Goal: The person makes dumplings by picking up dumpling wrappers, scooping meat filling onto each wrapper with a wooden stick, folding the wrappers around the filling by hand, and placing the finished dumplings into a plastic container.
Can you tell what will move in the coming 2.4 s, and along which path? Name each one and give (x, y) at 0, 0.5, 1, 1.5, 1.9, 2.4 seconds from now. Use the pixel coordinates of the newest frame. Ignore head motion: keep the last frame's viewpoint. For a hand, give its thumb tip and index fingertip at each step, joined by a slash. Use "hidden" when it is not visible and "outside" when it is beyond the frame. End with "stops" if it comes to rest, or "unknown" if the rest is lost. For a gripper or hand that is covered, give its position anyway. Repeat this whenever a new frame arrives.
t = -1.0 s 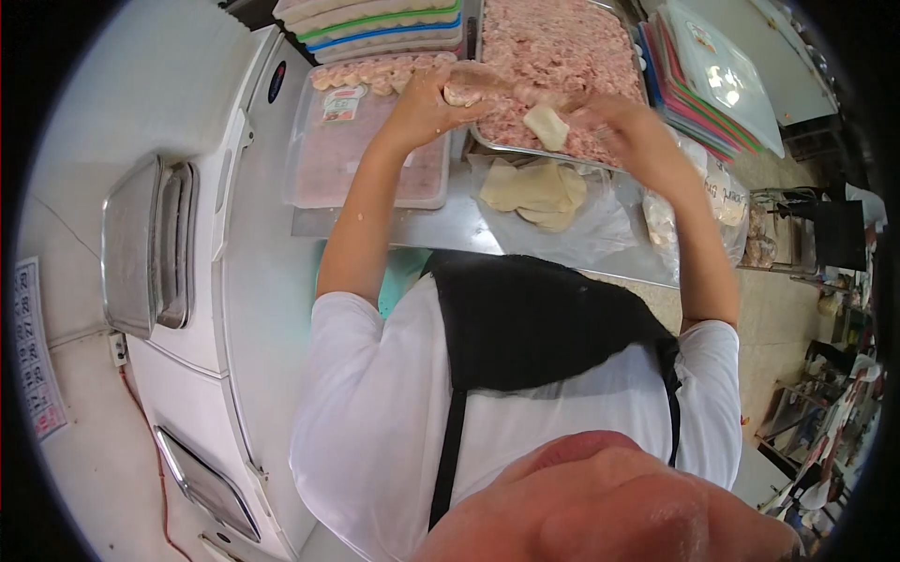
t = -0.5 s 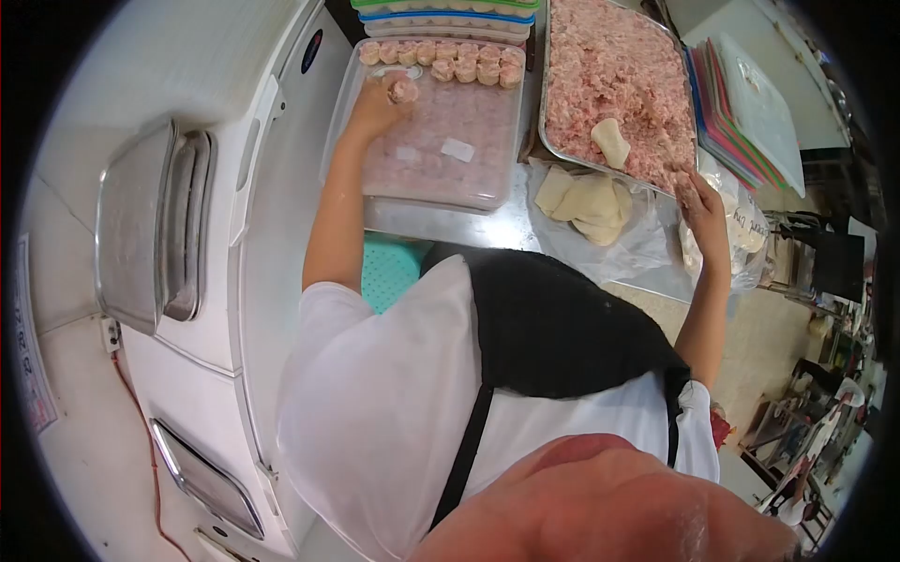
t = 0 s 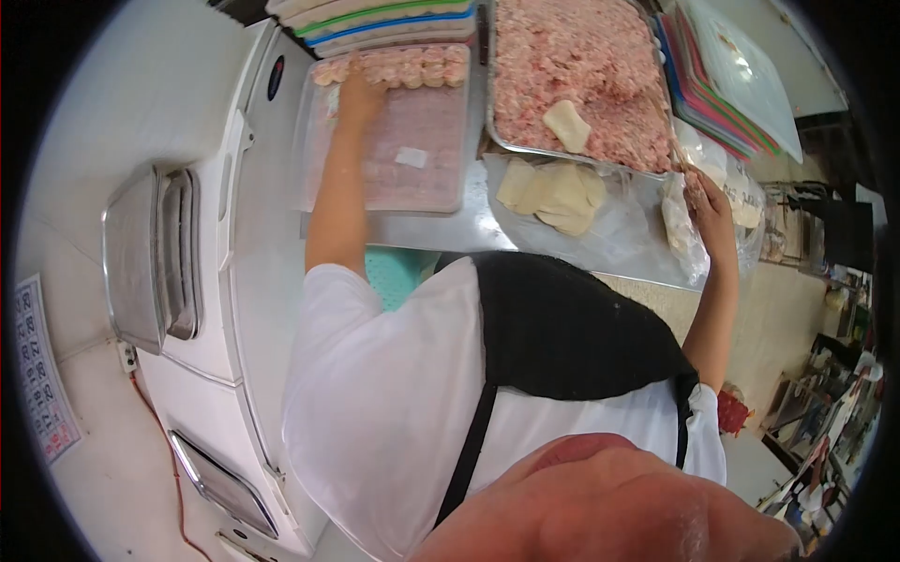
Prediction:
round dumpling wrapper: (567, 125) (575, 125) (536, 109) (527, 135) (568, 90) (553, 79)
wooden stick: (681, 155) (690, 117) (674, 111) (656, 105) (640, 101) (619, 97)
left hand: (383, 83)/(354, 51) (592, 139)/(579, 121) (546, 94)/(549, 85) (534, 125)/(534, 116) (558, 70)/(569, 62) (525, 38)/(567, 41)
right hand: (690, 177)/(678, 170) (710, 125)/(716, 129) (657, 128)/(658, 128) (641, 137)/(646, 137) (657, 125)/(648, 119) (670, 136)/(659, 120)

